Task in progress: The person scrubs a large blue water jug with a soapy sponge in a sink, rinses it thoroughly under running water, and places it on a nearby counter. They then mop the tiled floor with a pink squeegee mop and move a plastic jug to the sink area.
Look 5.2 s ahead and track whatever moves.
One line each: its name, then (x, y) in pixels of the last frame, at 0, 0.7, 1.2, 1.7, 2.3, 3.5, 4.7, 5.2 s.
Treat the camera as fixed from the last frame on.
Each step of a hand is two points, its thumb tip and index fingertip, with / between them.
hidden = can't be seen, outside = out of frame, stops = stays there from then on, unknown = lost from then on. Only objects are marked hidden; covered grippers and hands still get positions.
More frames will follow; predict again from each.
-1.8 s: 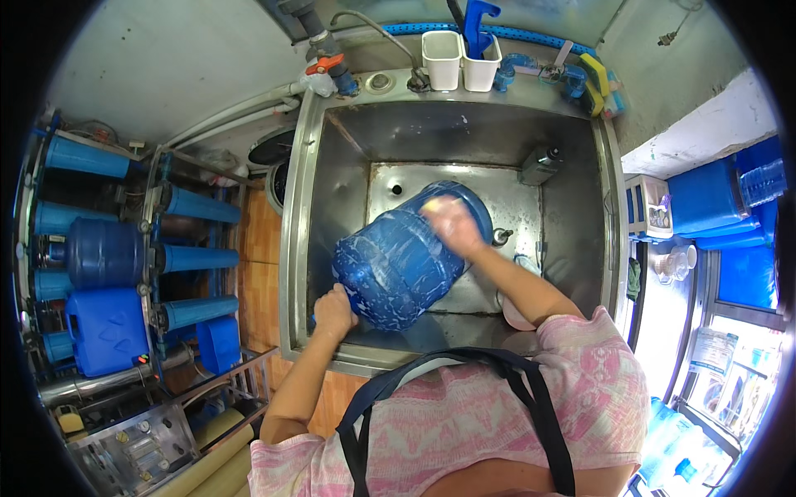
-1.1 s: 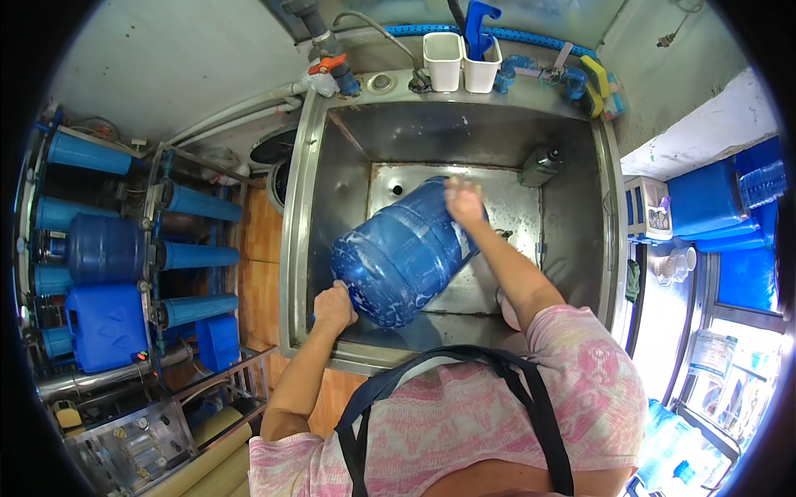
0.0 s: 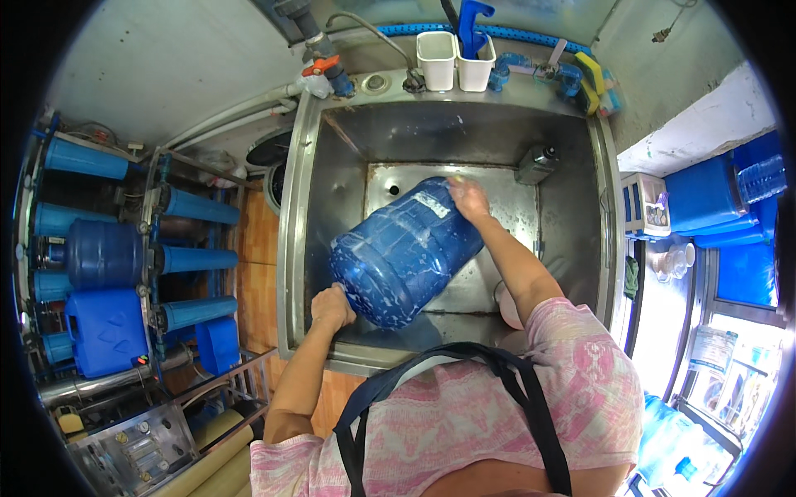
yellow sponge: (455, 180) (412, 192) (448, 177) (448, 181) (452, 182) (442, 183) (424, 191) (433, 187)
right hand: (443, 186)/(439, 180) (411, 201)/(409, 199) (437, 178)/(433, 169) (444, 192)/(442, 185) (449, 186)/(447, 180) (431, 186)/(434, 185) (421, 207)/(418, 199) (424, 200)/(422, 196)

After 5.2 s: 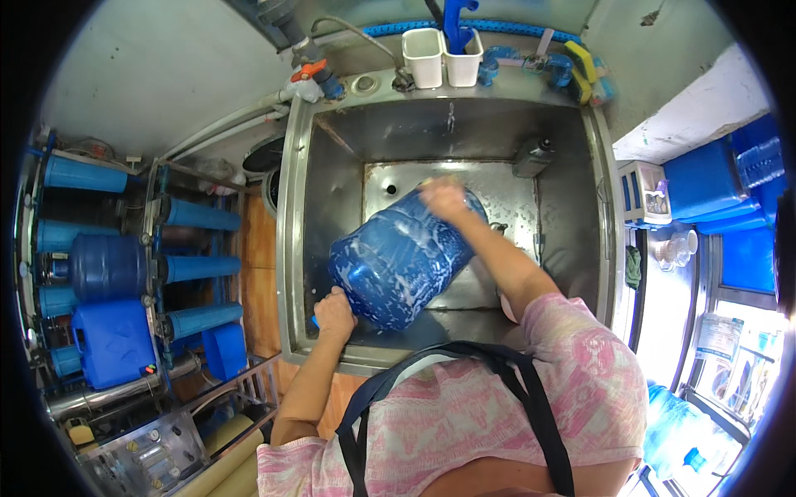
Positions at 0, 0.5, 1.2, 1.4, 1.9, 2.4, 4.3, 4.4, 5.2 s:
large blue water jug: (403, 257) (392, 247) (359, 267) (364, 273) (369, 266) (375, 261) (382, 263) (383, 264) (431, 234)
yellow sponge: (430, 185) (511, 207) (512, 215) (512, 218) (519, 240) (528, 269) hidden hidden (514, 314)
blue jug cap: (315, 321) hidden hidden hidden hidden hidden hidden hidden (398, 196)
left hand: (348, 314)/(338, 300) (303, 340)/(292, 313) (258, 355)/(250, 348) (258, 347)/(248, 342) (263, 343)/(254, 338) (268, 339)/(261, 331) (273, 328)/(258, 322) (273, 326)/(258, 321) (445, 207)/(438, 200)
right hand: (422, 199)/(420, 194) (511, 218)/(511, 216) (521, 295)/(518, 297) (510, 245)/(494, 229) (506, 246)/(491, 208) (523, 269)/(506, 240) (467, 168)/(445, 163) (465, 177)/(445, 176) (483, 276)/(508, 230)

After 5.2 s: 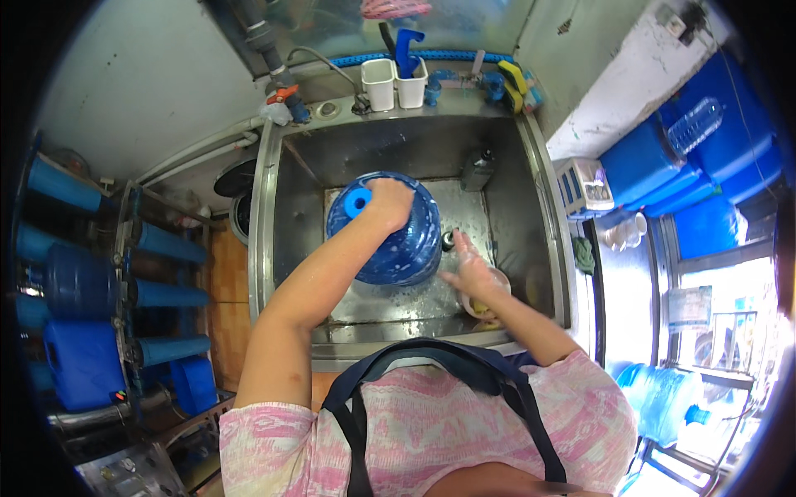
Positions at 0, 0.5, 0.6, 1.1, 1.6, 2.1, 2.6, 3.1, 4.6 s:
large blue water jug: (388, 232) (393, 211) (393, 211) (390, 217) (410, 212) (404, 216) (404, 216) (390, 234) (386, 205)
blue jug cap: (358, 201) (395, 181) (395, 181) (395, 180) hidden hidden hidden (375, 219) (398, 178)
left hand: (399, 209)/(393, 204) (301, 116)/(300, 103) (302, 105)/(299, 89) (397, 205)/(385, 154) (443, 172)/(433, 151) (425, 172)/(425, 154) (421, 181)/(415, 157) (361, 186)/(364, 192) (407, 239)/(411, 218)
right hand: (440, 274)/(459, 230) (435, 228)/(425, 193) (422, 183)/(426, 172) (385, 113)/(379, 123) (388, 152)/(406, 147) (376, 157)/(391, 149) (388, 157)/(401, 143) (371, 224)/(370, 216) (398, 160)/(394, 162)

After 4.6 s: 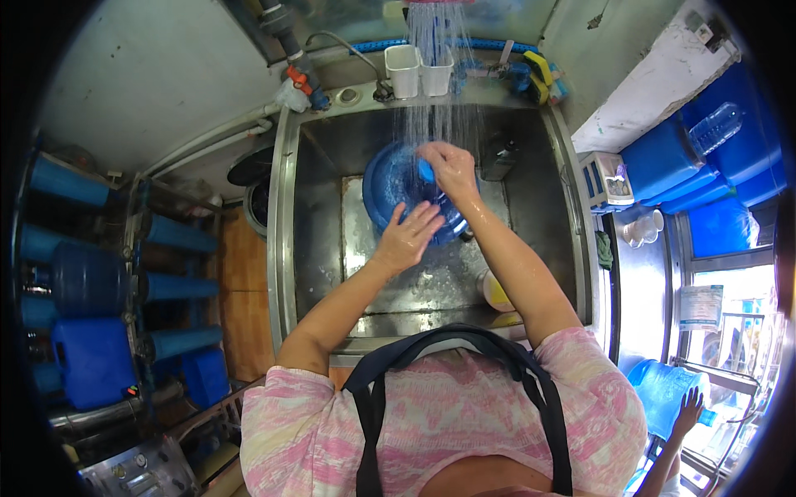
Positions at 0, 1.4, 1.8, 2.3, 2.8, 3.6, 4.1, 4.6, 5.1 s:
large blue water jug: (413, 196) (390, 249) (394, 227) (437, 192) (412, 193) (413, 202) (425, 210) stops
blue jug cap: (425, 169) (327, 297) (343, 243) (463, 161) (443, 155) (411, 146) (421, 154) (433, 162) (445, 173)
blue plastic cap opener tool: (432, 43) (432, 43) (432, 43) (432, 43) (428, 33) (426, 149) (432, 174) (445, 192) (505, 95)
left hand: (433, 231)/(437, 209) (345, 296)/(338, 275) (366, 239)/(345, 224) (475, 176)/(466, 150) (449, 170)/(451, 155) (420, 142)/(413, 145) (393, 138)/(426, 144) (405, 143)/(419, 152) (450, 159)/(441, 144)
right hand: (426, 150)/(421, 151) (408, 198)/(423, 185) (416, 137)/(406, 143) (418, 86)/(422, 70) (411, 62)/(419, 38) (419, 143)/(415, 102) (444, 196)/(442, 154) (446, 188)/(426, 135) (494, 81)/(502, 79)

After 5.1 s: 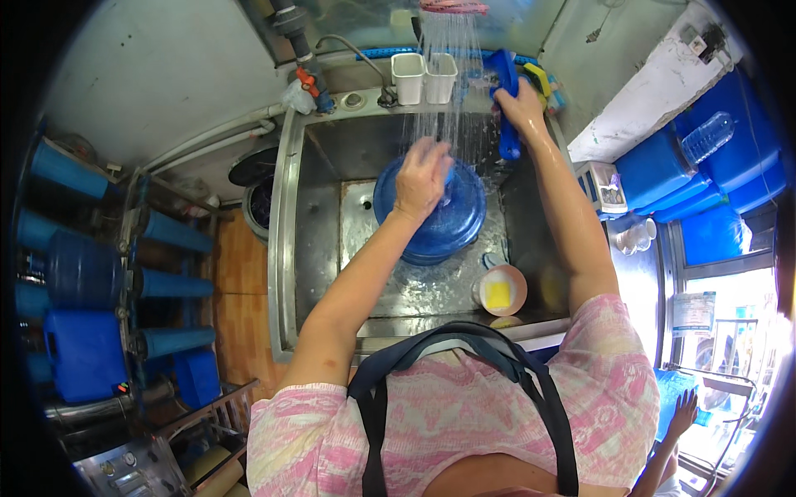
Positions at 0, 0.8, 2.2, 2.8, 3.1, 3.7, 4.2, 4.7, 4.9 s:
blue jug cap: (448, 176) (429, 166) (425, 158) (425, 150) (429, 140) (476, 123) (482, 92) stops
blue plastic cap opener tool: (506, 104) (442, 52) (433, 51) stops
left hand: (453, 164)/(444, 149) (417, 126)/(439, 148) (410, 139)/(427, 138) (458, 181)/(441, 155) (456, 160)/(442, 141) (462, 216)/(460, 200) (447, 185)/(424, 156) (446, 180)/(421, 150) (445, 177)/(418, 149)
right hand: (496, 91)/(503, 89) (455, 56)/(477, 42) (428, 145)/(422, 133) (434, 130)/(419, 135) (449, 119)/(428, 129) (486, 115)/(484, 116) (420, 156)/(428, 153) (416, 161)/(421, 151) (422, 154)/(428, 139)

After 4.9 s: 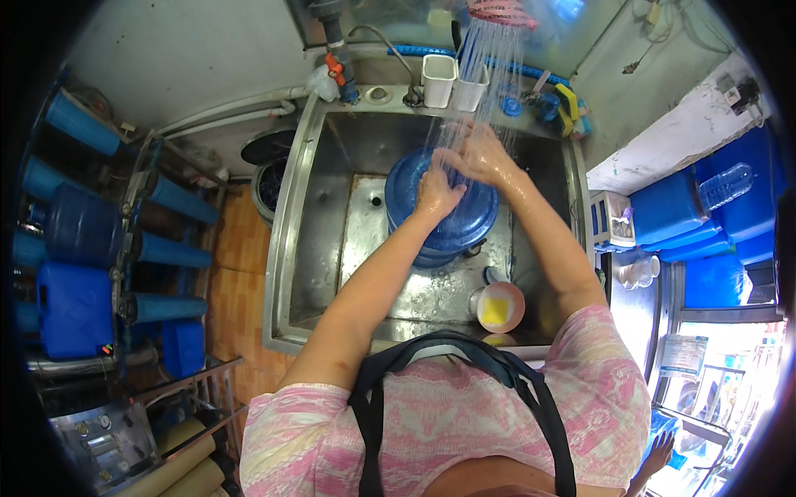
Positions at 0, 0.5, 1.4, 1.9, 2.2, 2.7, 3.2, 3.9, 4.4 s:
large blue water jug: (442, 207) (439, 208) (429, 208) (437, 197) (440, 201) (420, 205) (410, 183) stops
left hand: (461, 187)/(438, 154) (402, 203)/(391, 193) (414, 185)/(409, 157) (488, 232)/(497, 205) (423, 239)/(428, 214) (356, 237)/(362, 256) (330, 225)/(349, 220) (338, 226)/(363, 221) (339, 226)/(367, 228)
right hand: (442, 160)/(450, 146) (437, 162)/(449, 144) (431, 212)/(424, 185) (436, 174)/(462, 152) (437, 172)/(455, 151) (445, 114)/(441, 81) (451, 83)/(450, 71) (464, 70)/(468, 61) (451, 84)/(453, 59)

